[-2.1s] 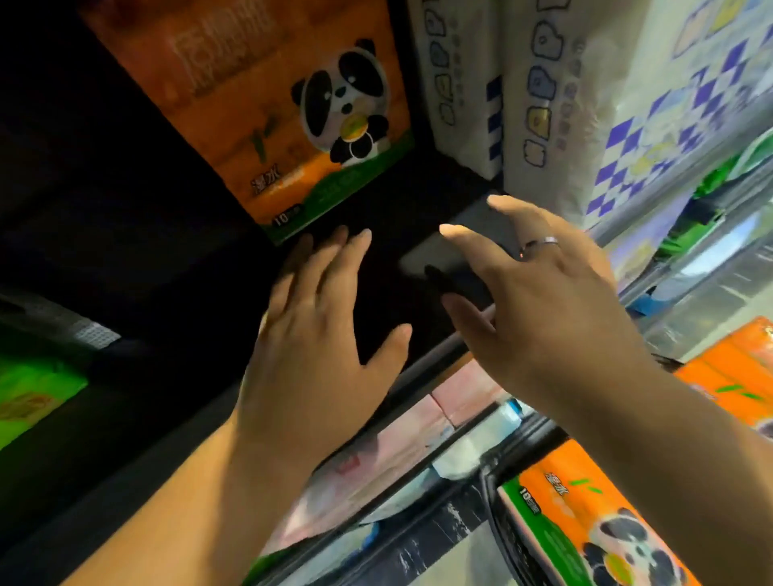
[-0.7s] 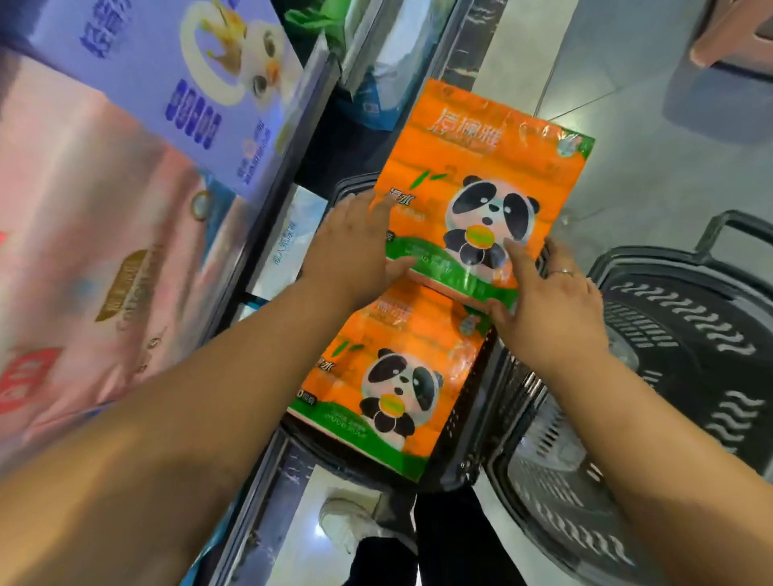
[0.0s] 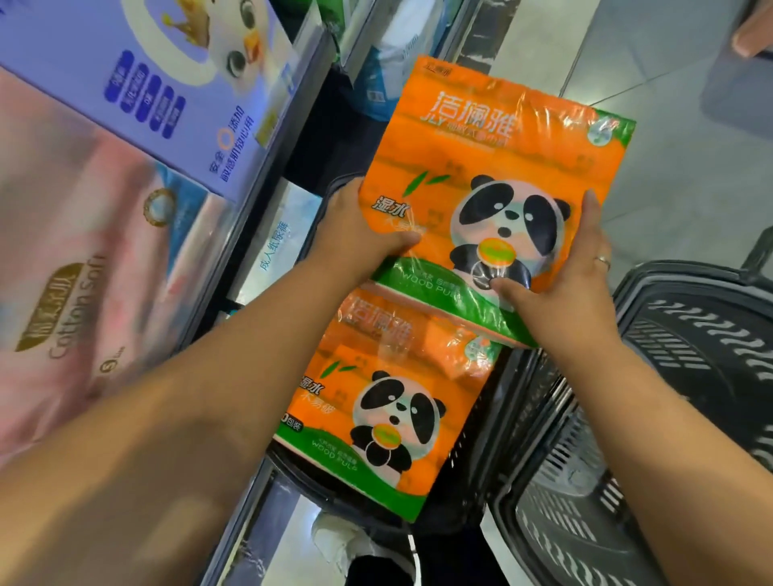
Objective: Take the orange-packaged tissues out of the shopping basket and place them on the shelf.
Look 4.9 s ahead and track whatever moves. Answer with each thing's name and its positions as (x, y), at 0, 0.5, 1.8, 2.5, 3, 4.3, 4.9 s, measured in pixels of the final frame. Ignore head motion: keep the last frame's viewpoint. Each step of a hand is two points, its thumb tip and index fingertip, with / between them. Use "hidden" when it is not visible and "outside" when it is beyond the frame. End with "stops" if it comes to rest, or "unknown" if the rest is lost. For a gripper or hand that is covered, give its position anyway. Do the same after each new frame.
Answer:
orange panda tissue pack: (489, 199) (419, 342) hidden hidden hidden hidden hidden
left hand: (422, 236)/(375, 186) (342, 394)/(265, 326) unknown
right hand: (498, 279)/(594, 194) (472, 403)/(573, 314) unknown

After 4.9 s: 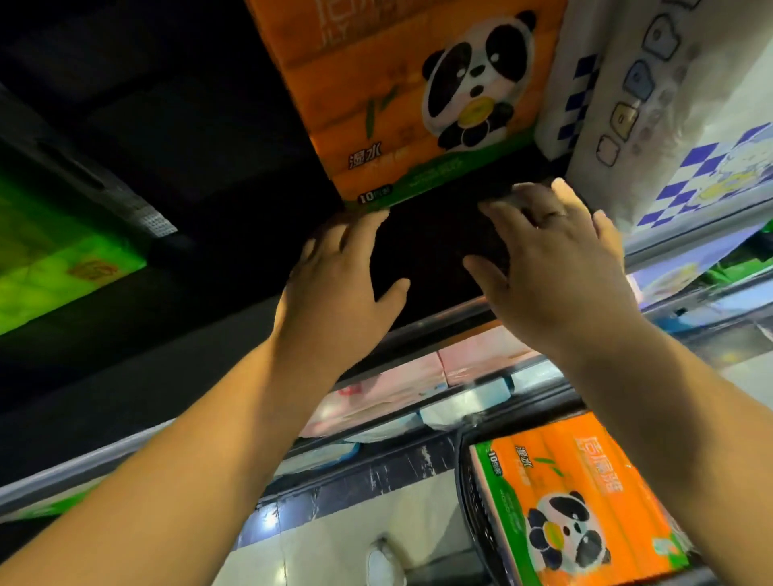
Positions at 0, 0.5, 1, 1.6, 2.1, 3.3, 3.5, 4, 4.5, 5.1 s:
orange panda tissue pack: (574, 501) (574, 501) (574, 501) (578, 502) (578, 502) outside outside (511, 423) (481, 216) (471, 167)
left hand: (407, 281)/(385, 210) (539, 465)/(560, 378) (558, 502)/(566, 443) (546, 482)/(544, 431) (546, 483)/(533, 428) outside/(480, 455) outside/(420, 454) (433, 537)/(267, 357) (400, 341)/(197, 215) (381, 250)/(266, 196)
right hand: (473, 256)/(488, 201) (614, 500)/(649, 437) (593, 566)/(630, 535) (560, 547)/(626, 543) (554, 536)/(637, 575) outside outside (641, 564)/outside (580, 288)/(736, 5) (535, 207)/(618, 57)

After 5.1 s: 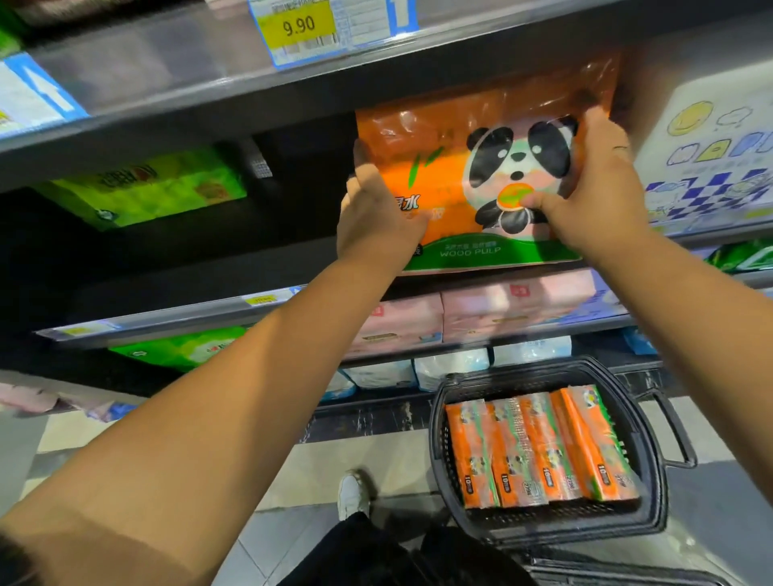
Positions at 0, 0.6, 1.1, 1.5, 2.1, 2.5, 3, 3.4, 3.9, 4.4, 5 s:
orange panda tissue pack: (486, 169) (483, 152) (485, 151) (491, 140) (492, 140) (453, 198) stops
left hand: (427, 205)/(373, 162) (441, 216)/(390, 173) (437, 207)/(383, 163) (427, 185)/(383, 141) (432, 222)/(388, 169) (451, 325)/(447, 266) (446, 426)/(466, 379) (453, 446)/(478, 412) (453, 448)/(486, 436) (450, 432)/(484, 435) (450, 430)/(485, 421)
right hand: (517, 200)/(576, 128) (537, 181)/(572, 130) (513, 227)/(518, 198) (509, 222)/(511, 184) (498, 234)/(510, 191) (498, 335)/(517, 299) (495, 471)/(529, 447) (476, 484)/(512, 470) (459, 481)/(499, 478) (473, 482)/(495, 477) (459, 489)/(493, 481)

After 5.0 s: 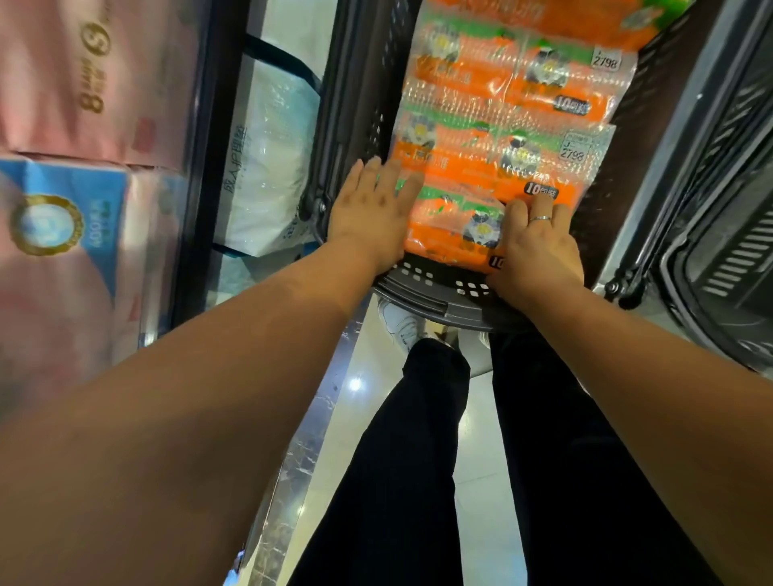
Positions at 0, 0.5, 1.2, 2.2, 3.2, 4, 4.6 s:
orange panda tissue pack: (449, 226) (484, 233) hidden hidden hidden hidden hidden
left hand: (399, 237)/(416, 162) (409, 270)/(424, 150) unknown
right hand: (494, 275)/(516, 209) (548, 298)/(575, 192) unknown

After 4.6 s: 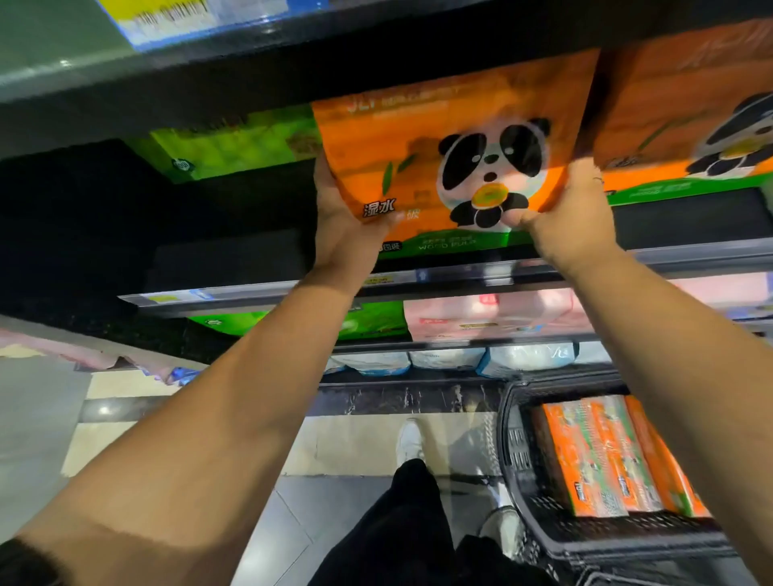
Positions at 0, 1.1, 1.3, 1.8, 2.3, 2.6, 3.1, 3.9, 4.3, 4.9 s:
orange panda tissue pack: (449, 157) (450, 87) (450, 72) (445, 40) (437, 26) (437, 20) (458, 93) stops
left hand: (399, 215)/(339, 149) (411, 171)/(364, 111) (414, 164)/(382, 103) (410, 147)/(384, 83) (404, 164)/(402, 110) (404, 159)/(402, 102) (420, 173)/(419, 115) (627, 459)/(650, 401) (600, 456)/(641, 427) (546, 439)/(590, 431)
right hand: (497, 213)/(546, 171) (484, 168)/(476, 128) (484, 158)/(488, 130) (462, 148)/(464, 114) (459, 151)/(460, 106) (473, 141)/(462, 100) (468, 164)/(479, 123) (670, 498)/(691, 448) (625, 483)/(664, 462) (558, 478)/(603, 469)

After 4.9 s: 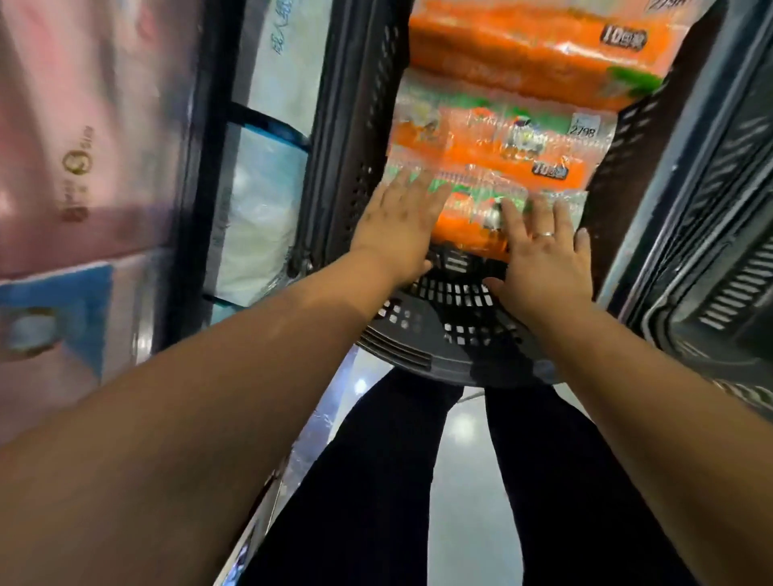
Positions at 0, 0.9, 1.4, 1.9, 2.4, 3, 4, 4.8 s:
orange panda tissue pack: (477, 215) (455, 268) hidden hidden hidden hidden hidden hidden
left hand: (428, 255)/(443, 171) (381, 304)/(396, 202) unknown
right hand: (490, 272)/(510, 189) (517, 339)/(532, 225) unknown

